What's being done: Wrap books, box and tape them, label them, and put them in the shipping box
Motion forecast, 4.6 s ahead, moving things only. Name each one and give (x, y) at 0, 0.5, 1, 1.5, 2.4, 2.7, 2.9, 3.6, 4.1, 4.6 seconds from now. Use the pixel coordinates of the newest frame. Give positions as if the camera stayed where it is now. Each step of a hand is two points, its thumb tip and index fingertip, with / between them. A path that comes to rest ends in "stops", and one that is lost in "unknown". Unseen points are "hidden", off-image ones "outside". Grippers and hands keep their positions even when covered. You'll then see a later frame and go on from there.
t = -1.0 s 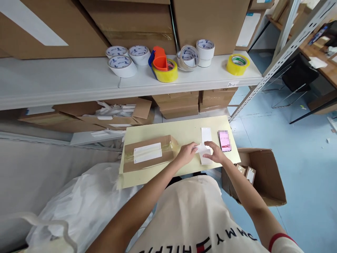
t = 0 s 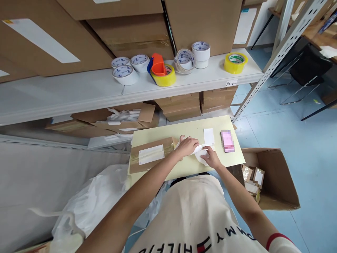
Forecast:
white shipping label: (194, 148) (189, 140) (180, 144) (144, 172) (130, 194) (119, 180) (122, 175) (148, 161) (140, 159) (118, 170)
label backing paper: hidden hidden hidden hidden hidden hidden hidden (99, 175) (89, 144) hidden
left hand: (196, 143)/(197, 149) (185, 130)/(186, 133) (165, 160)/(168, 157) (122, 185)/(137, 177) (113, 205)/(120, 208) (110, 206)/(115, 209) (114, 194)/(116, 198) (66, 184)/(67, 186) (77, 147)/(77, 148) (94, 158)/(95, 145)
right hand: (202, 155)/(202, 150) (203, 150)/(208, 141) (182, 152)/(187, 149) (137, 181)/(135, 177) (112, 209)/(121, 203) (116, 204)/(123, 201) (123, 192)/(132, 190) (156, 163)/(163, 166) (135, 166)/(144, 169) (109, 178)/(121, 179)

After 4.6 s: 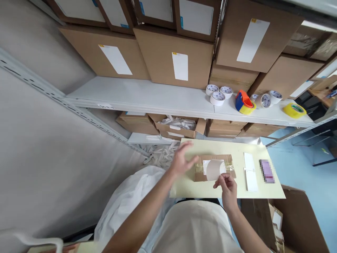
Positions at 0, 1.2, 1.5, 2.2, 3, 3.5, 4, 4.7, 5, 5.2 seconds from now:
small taped cardboard box: (214, 167) (214, 167) (214, 167) (214, 167) (214, 167) (215, 165) (213, 170) (232, 186) (257, 205) (267, 218)
white shipping label: (214, 169) (216, 169) (215, 165) (215, 164) (214, 165) (215, 166) (214, 171) (254, 191) (299, 218) (315, 233)
left hand: (196, 155)/(194, 144) (208, 169)/(205, 170) (206, 165)/(201, 163) (207, 166)/(205, 162) (206, 180)/(209, 166) (206, 168)/(201, 155) (205, 172)/(200, 160) (246, 184)/(235, 171) (291, 207)/(278, 190) (307, 221)/(296, 203)
right hand: (220, 174)/(219, 179) (225, 169)/(223, 169) (223, 165)/(220, 164) (219, 167)/(220, 160) (220, 180)/(223, 167) (222, 173)/(226, 162) (226, 174)/(235, 168) (276, 203)/(274, 197) (324, 246)/(321, 242) outside

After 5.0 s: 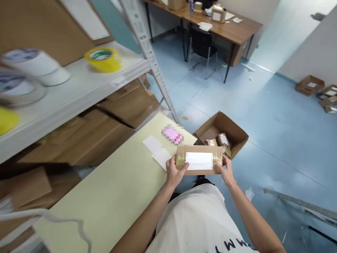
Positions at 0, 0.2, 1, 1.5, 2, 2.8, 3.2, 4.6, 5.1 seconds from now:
small taped cardboard box: (199, 160) (213, 155) (221, 133) (221, 133) hidden hidden hidden hidden hidden
white shipping label: (199, 161) (218, 152) hidden hidden hidden hidden hidden hidden hidden
left hand: (187, 163)/(177, 155) (207, 153)/(201, 144) (195, 161)/(193, 160) unknown
right hand: (217, 162)/(221, 156) (231, 157)/(236, 152) (212, 158)/(214, 151) outside unknown

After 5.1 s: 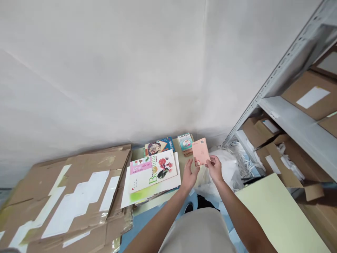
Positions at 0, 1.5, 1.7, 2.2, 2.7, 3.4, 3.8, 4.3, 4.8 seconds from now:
small pink book with tree cover: (201, 152) outside outside outside outside outside outside outside outside
left hand: (199, 166)/(195, 160) outside outside outside (327, 252)/outside outside outside outside outside/(301, 242)
right hand: (206, 160)/(208, 157) outside outside outside outside outside outside outside outside

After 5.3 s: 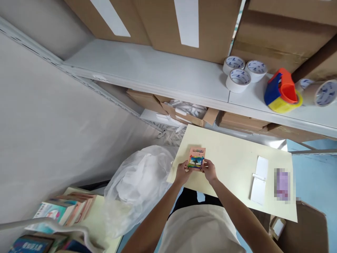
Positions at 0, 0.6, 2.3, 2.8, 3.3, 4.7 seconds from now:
small pink book with tree cover: (196, 158) (191, 142) (193, 139) stops
orange and blue tape dispenser with yellow tape: (282, 92) (282, 92) (280, 93) (258, 153) (242, 167) (245, 168)
left hand: (191, 168)/(189, 162) (186, 151)/(185, 145) (285, 93)/(277, 88) (254, 165)/(247, 151) (239, 168)/(237, 165) (145, 225)/(145, 219)
right hand: (200, 164)/(202, 160) (194, 150)/(197, 144) (289, 96)/(292, 89) (262, 167)/(271, 157) (243, 176)/(247, 169) (185, 204)/(181, 191)

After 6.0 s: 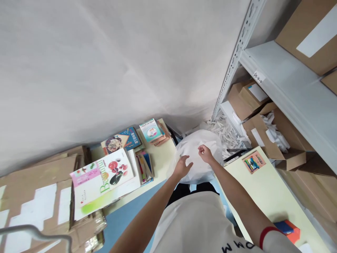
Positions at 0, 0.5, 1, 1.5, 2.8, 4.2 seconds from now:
white foam wrapping sheet: (196, 153) (204, 159) (183, 185) (206, 206) (243, 193) (240, 186)
left hand: (191, 163)/(189, 156) (198, 163)/(199, 161) (176, 174)/(179, 163) (188, 176)/(185, 171) (237, 190)/(241, 184) unknown
right hand: (199, 152)/(197, 149) (212, 165)/(213, 160) (195, 200)/(199, 183) outside/(233, 231) (258, 218)/(268, 214) (249, 168)/(254, 166)

